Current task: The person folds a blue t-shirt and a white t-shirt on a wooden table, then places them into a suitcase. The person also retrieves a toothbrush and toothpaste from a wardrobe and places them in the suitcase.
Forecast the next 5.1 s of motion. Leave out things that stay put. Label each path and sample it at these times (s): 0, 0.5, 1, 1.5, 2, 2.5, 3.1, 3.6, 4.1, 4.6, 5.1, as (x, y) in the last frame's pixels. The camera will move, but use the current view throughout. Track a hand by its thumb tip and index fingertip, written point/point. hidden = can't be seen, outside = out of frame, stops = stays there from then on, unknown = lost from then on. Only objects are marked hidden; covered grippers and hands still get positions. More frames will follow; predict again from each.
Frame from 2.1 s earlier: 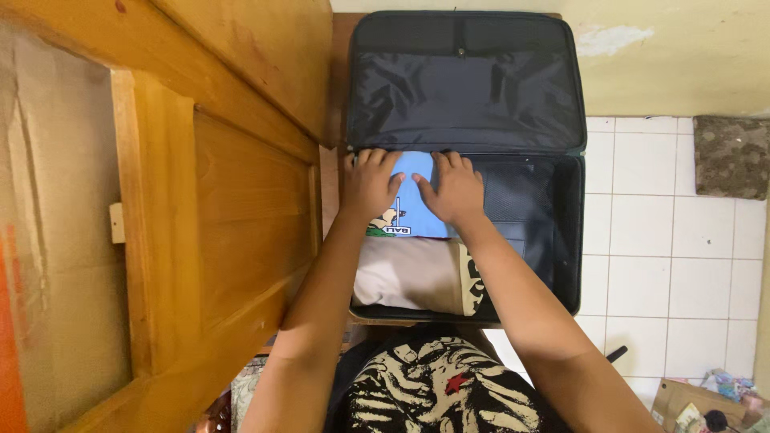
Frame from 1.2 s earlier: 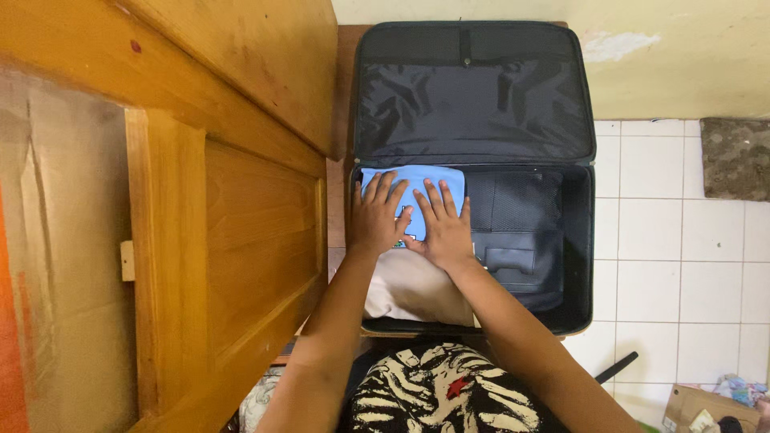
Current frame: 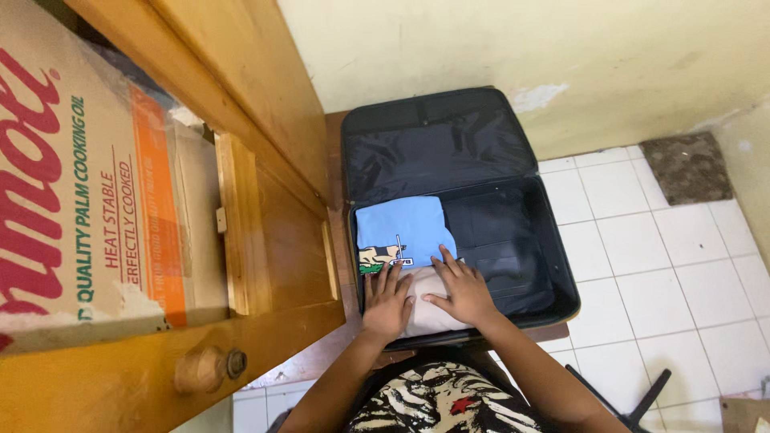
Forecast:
left hand: (411, 298)/(409, 275) (426, 313)/(419, 281) (429, 334)/(422, 305) (425, 351)/(410, 325) (362, 369)/(352, 353) (228, 414)/(219, 397) (175, 268)/(179, 255) (194, 219)/(203, 209) (184, 209)/(196, 198) (176, 210)/(189, 201) (146, 197)/(158, 188)
right hand: (425, 298)/(436, 259) (431, 318)/(443, 285) (470, 345)/(477, 310) (477, 349)/(495, 320) (400, 359)/(399, 326) (282, 368)/(275, 340) (231, 259)/(241, 244) (261, 216)/(274, 206) (256, 213)/(268, 204) (246, 205)/(259, 195) (204, 202)/(224, 187)

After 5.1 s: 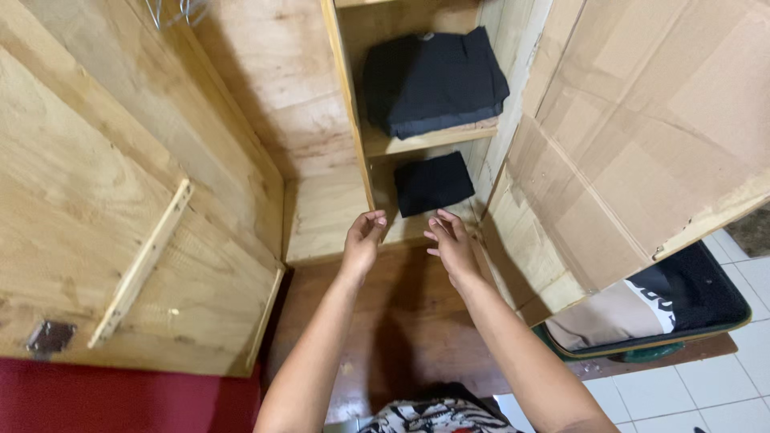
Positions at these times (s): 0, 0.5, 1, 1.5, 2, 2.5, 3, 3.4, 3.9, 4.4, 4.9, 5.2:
green toothbrush: hidden hidden hidden hidden hidden hidden outside (356, 0) (377, 69) (389, 205) (403, 239) (430, 259)
blue tube with dark cap: hidden outside outside hidden hidden hidden outside outside (402, 58) (409, 188) (423, 234) (449, 251)
left hand: (381, 220)/(383, 214) (417, 130)/(401, 96) outside outside outside outside outside (383, 18)/(382, 9) (382, 119)/(389, 94) (394, 183)/(395, 182) (406, 228)/(405, 228) (433, 239)/(429, 238)
right hand: (434, 221)/(439, 211) (421, 71)/(429, 56) outside outside outside outside outside outside (388, 65)/(379, 67) (397, 193)/(397, 184) (437, 216)/(414, 229) (457, 231)/(439, 223)

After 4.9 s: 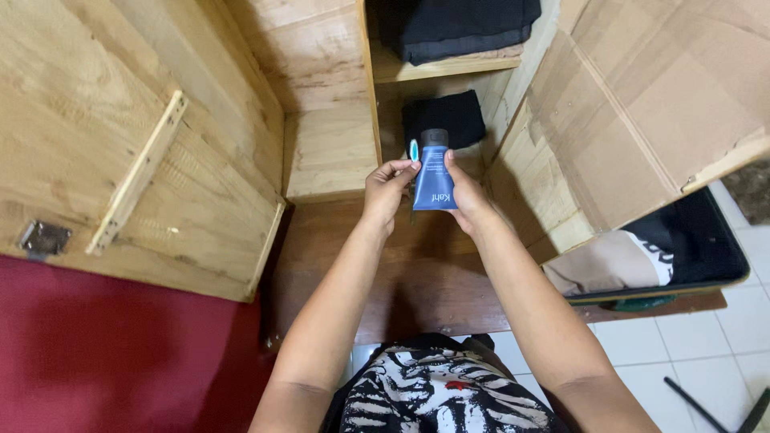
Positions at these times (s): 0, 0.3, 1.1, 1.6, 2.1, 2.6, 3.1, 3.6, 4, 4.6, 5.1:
green toothbrush: (414, 176) (441, 196) (485, 213) (505, 214) (578, 282) (739, 399) outside outside (769, 152) (725, 139) (707, 135)
blue tube with dark cap: (434, 172) (463, 189) (495, 195) (522, 200) (587, 262) (755, 378) outside outside outside (763, 143) (742, 140)
black suitcase lid: hidden hidden hidden hidden (638, 133) (638, 133) (638, 133) (638, 133) (638, 133) (638, 133) (622, 135)
left hand: (418, 164)/(417, 165) (446, 176)/(441, 175) (481, 191)/(470, 191) (507, 189)/(496, 192) (574, 254)/(561, 256) (734, 370)/(716, 375) outside outside outside/(765, 151) (733, 138)/(720, 142) (714, 139)/(701, 144)
right hand: (451, 153)/(425, 167) (471, 169)/(453, 161) (496, 180)/(480, 179) (511, 202)/(502, 188) (575, 260)/(556, 246) (737, 380)/(699, 357) outside outside outside (744, 132)/(719, 146) (749, 135)/(756, 131)

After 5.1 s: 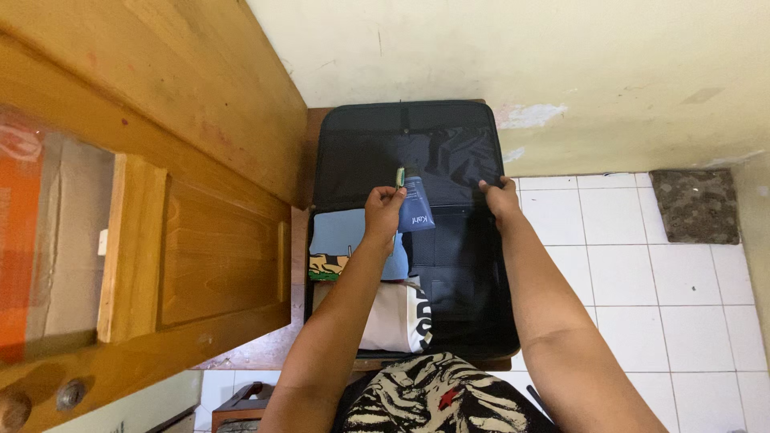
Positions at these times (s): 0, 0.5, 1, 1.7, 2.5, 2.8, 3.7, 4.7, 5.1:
green toothbrush: (399, 186) (401, 182) (405, 182) (415, 178) (416, 164) (415, 161) (451, 142) (442, 146) (442, 142)
blue tube with dark cap: (414, 201) (416, 196) (419, 196) (432, 192) (432, 178) (432, 175) (464, 146) (475, 143) hidden
black suitcase lid: (408, 154) (413, 149) (427, 143) (419, 152) (408, 152) (407, 140) (407, 145) stops
left hand: (401, 193)/(396, 194) (405, 183)/(400, 184) (409, 184)/(403, 186) (418, 182)/(411, 181) (421, 168)/(413, 168) (419, 167)/(413, 168) (454, 145)/(441, 141) (446, 141)/(441, 140) (446, 138)/(445, 139)
right hand: (482, 184)/(503, 178) (502, 181)/(517, 182) (513, 190)/(508, 182) (523, 151)/(534, 147) (491, 142)/(485, 128) (483, 160)/(476, 136) (469, 166)/(474, 150) (463, 155)/(485, 137) (469, 154)/(482, 137)

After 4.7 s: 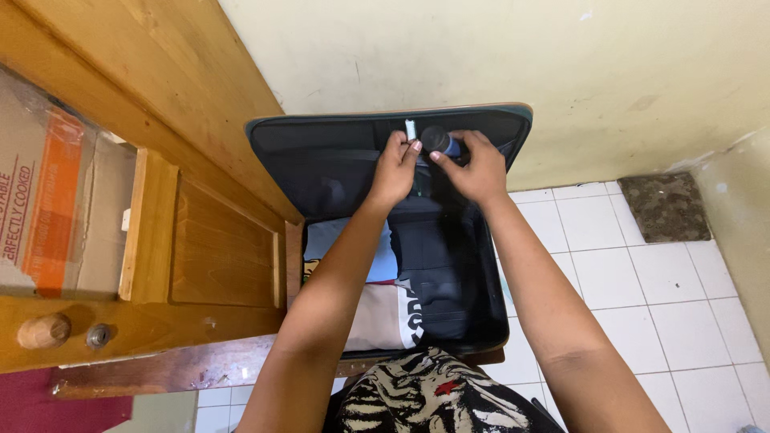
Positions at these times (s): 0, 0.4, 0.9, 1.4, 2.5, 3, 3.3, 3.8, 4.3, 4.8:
left hand: (417, 145)/(413, 145) (416, 142)/(416, 144) (411, 128)/(404, 125) (426, 147)/(419, 142) (387, 174)/(380, 159) (376, 172)/(350, 139) (375, 171)/(361, 147) (370, 176)/(346, 140) (371, 227)/(363, 208) (369, 270)/(356, 245)
right hand: (431, 155)/(450, 138) (437, 154)/(447, 138) (437, 176)/(437, 143) (431, 160)/(433, 145) (424, 170)/(429, 156) (422, 175)/(428, 155) (431, 173)/(443, 148) (474, 183)/(492, 166) (479, 193)/(492, 181) (450, 250)/(474, 216)

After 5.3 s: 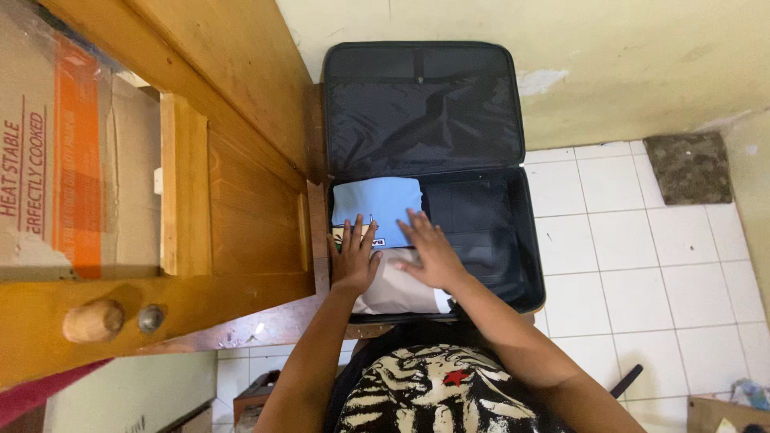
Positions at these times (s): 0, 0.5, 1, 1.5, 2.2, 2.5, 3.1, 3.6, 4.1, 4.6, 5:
left hand: (380, 253)/(374, 222) (370, 267)/(366, 236) (372, 280)/(364, 249) (370, 301)/(362, 287) (130, 384)/(144, 353) (46, 346)/(71, 316) (102, 207)/(93, 193) (97, 170)/(87, 148) outside outside outside
right hand: (398, 267)/(403, 221) (381, 287)/(390, 247) (409, 293)/(417, 263) (408, 293)/(412, 264) (186, 366)/(180, 323) (113, 321)/(115, 281) (131, 199)/(150, 174) (147, 188)/(167, 159) (22, 102)/(32, 56) outside outside

